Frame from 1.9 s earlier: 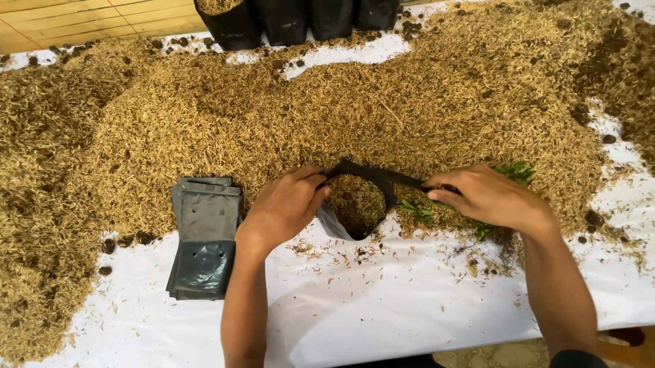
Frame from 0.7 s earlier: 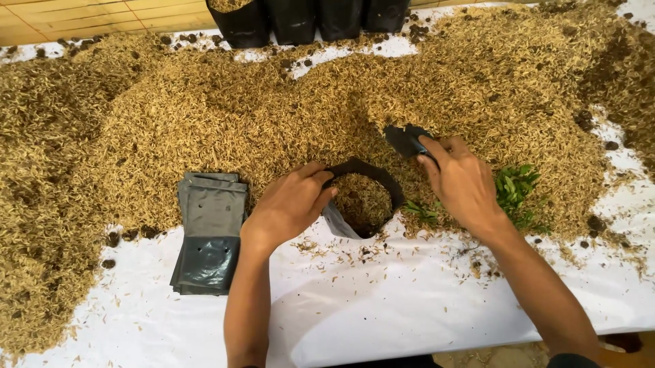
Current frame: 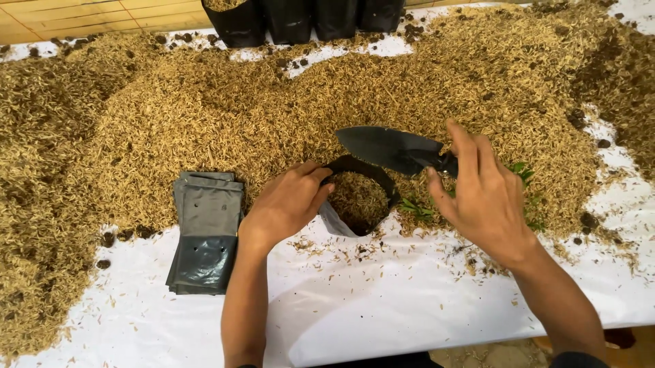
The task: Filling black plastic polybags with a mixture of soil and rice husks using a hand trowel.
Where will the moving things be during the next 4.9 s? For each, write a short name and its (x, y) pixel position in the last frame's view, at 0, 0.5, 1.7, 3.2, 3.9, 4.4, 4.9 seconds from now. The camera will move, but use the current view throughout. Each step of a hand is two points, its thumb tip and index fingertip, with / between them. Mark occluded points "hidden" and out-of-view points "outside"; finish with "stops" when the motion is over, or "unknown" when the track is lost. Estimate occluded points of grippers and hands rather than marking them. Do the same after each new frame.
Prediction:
black hand trowel: (404, 151) (426, 60) (398, 56) (358, 80) (431, 84) (488, 77) (439, 110)
left hand: (333, 186)/(329, 171) (334, 189)/(326, 194) (338, 191)/(324, 203) (331, 193)/(325, 196) (335, 191)/(326, 194) stops
right hand: (429, 166)/(451, 121) (438, 105)/(446, 88) (421, 73)/(421, 72) (357, 82)/(352, 80) (448, 88)/(441, 77) (523, 79)/(529, 63) (454, 109)/(466, 103)

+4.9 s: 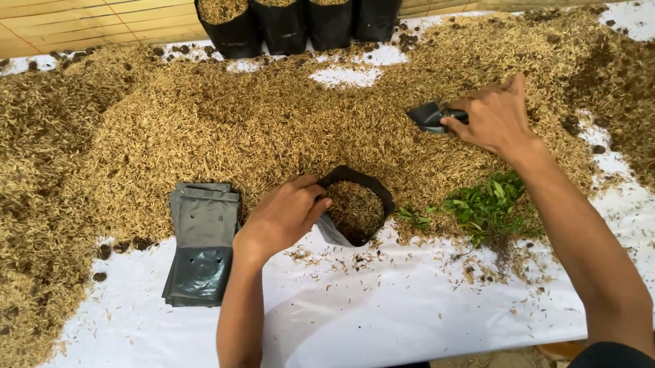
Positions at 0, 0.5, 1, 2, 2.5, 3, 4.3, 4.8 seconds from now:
black hand trowel: (434, 118) (449, 111) (418, 140) (405, 160) (390, 178) (380, 170) (382, 182) (347, 162)
left hand: (326, 203)/(322, 199) (326, 199)/(321, 198) (323, 227)/(325, 228) (319, 229)/(324, 202) (319, 230)/(325, 191) (319, 227)/(322, 197) (312, 222)/(327, 210) (322, 230)/(324, 205)
right hand: (448, 117)/(460, 110) (462, 115)/(472, 106) (438, 143)/(442, 126) (381, 169)/(373, 164) (386, 195)/(378, 188) (371, 171)/(365, 173) (384, 197)/(373, 186) (354, 184)/(353, 175)

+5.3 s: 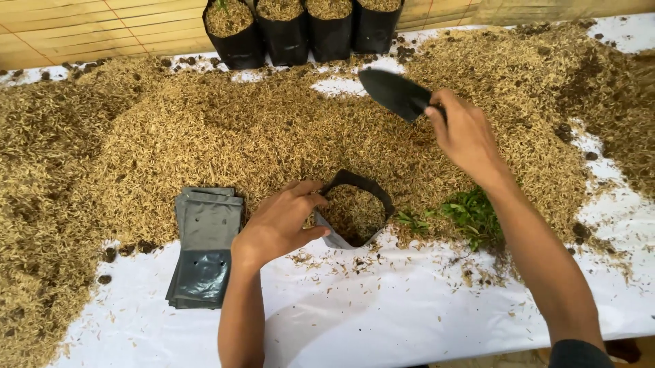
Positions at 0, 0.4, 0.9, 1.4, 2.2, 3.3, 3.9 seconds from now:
black hand trowel: (402, 98) (439, 123) (421, 109) (411, 127) (405, 158) (421, 127) (409, 135)
right hand: (432, 117)/(431, 110) (465, 128)/(453, 112) (435, 105)/(437, 104) (418, 125)/(424, 130) (409, 152)/(416, 152) (432, 119)/(438, 122) (419, 132)/(426, 142)

